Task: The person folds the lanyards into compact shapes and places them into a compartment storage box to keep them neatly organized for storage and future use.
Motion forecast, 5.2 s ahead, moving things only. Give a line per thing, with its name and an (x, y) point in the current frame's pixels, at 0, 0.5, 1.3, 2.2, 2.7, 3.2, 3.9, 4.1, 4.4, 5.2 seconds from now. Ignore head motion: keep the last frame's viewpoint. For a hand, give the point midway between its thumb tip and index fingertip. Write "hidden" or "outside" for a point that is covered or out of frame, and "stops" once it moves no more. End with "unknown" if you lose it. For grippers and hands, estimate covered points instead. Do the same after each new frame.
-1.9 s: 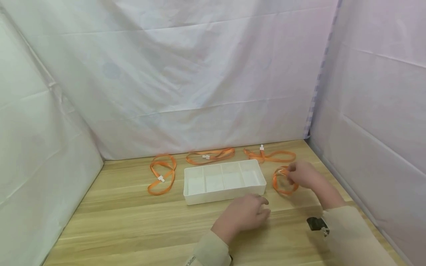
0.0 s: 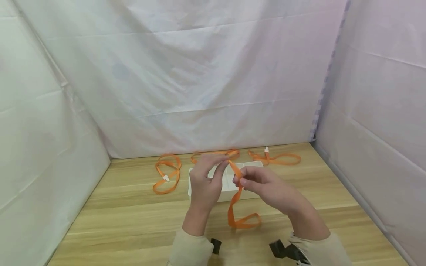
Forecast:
orange lanyard with white clip: (237, 197) (243, 187) (241, 185) (235, 184) (236, 185) (232, 186) (231, 164) (236, 180) (238, 183) (237, 180)
left hand: (229, 160) (227, 158) (239, 170) (241, 178) (238, 171) (235, 171) (236, 166) (237, 165) (239, 168) (240, 170)
right hand: (238, 185) (239, 180) (233, 157) (228, 160) (231, 172) (239, 165) (227, 162) stops

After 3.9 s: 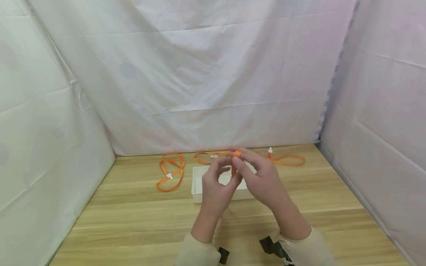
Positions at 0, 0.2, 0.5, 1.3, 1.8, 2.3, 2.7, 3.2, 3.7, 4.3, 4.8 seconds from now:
orange lanyard with white clip: (236, 164) (240, 179) (242, 183) (241, 179) (240, 177) (239, 176) (239, 178) (238, 179) (242, 176) (242, 169) (242, 162)
left hand: (240, 166) (241, 165) (243, 168) (244, 170) (245, 173) (234, 165) (238, 168) (239, 172) (246, 179) (248, 182) (248, 186)
right hand: (231, 162) (231, 161) (229, 161) (231, 161) (232, 154) (233, 153) (233, 154) (232, 154) (231, 153) (233, 146) (234, 140)

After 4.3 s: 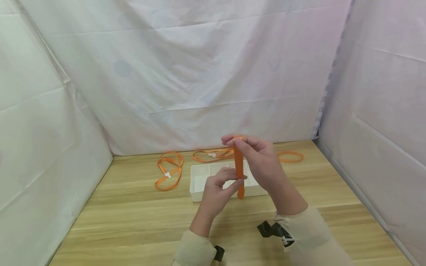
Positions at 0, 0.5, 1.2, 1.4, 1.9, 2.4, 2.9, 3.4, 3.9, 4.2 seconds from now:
orange lanyard with white clip: (240, 167) (240, 161) (243, 155) (244, 154) (244, 153) (241, 156) (238, 157) (236, 158) (237, 160) (239, 156)
left hand: (246, 180) (246, 184) (246, 186) (246, 185) (247, 184) (243, 185) (245, 182) (242, 169) (245, 173) (245, 177)
right hand: (230, 145) (231, 138) (236, 132) (240, 129) (238, 130) (235, 132) (229, 136) (228, 137) (229, 134) (232, 131)

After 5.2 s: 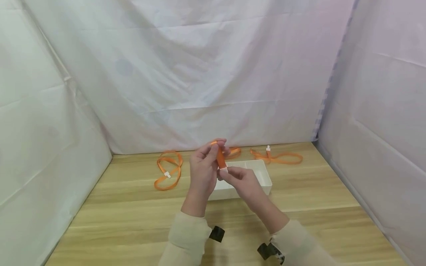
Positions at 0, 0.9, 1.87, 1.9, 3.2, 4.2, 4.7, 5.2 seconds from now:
orange lanyard with white clip: (220, 157) (223, 160) (223, 161) (223, 161) (225, 165) (226, 163) (224, 166) (224, 170)
left hand: (222, 143) (225, 148) (226, 149) (226, 149) (230, 159) (226, 156) (223, 156) (220, 158)
right hand: (219, 173) (227, 175) (224, 180) (223, 180) (225, 185) (227, 183) (226, 186) (227, 188)

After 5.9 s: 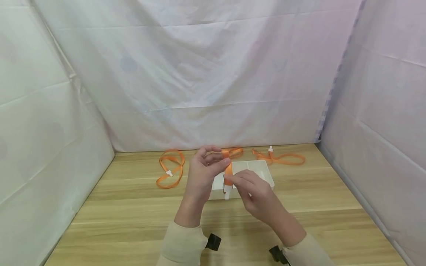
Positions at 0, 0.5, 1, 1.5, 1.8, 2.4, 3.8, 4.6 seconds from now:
orange lanyard with white clip: (228, 172) (230, 175) (235, 168) (238, 169) (238, 169) (238, 166) (239, 167) (254, 160)
left hand: (226, 157) (230, 161) (234, 165) (234, 168) (234, 166) (235, 163) (237, 165) (226, 164)
right hand: (231, 181) (232, 183) (236, 171) (239, 171) (239, 170) (239, 171) (241, 167) (255, 159)

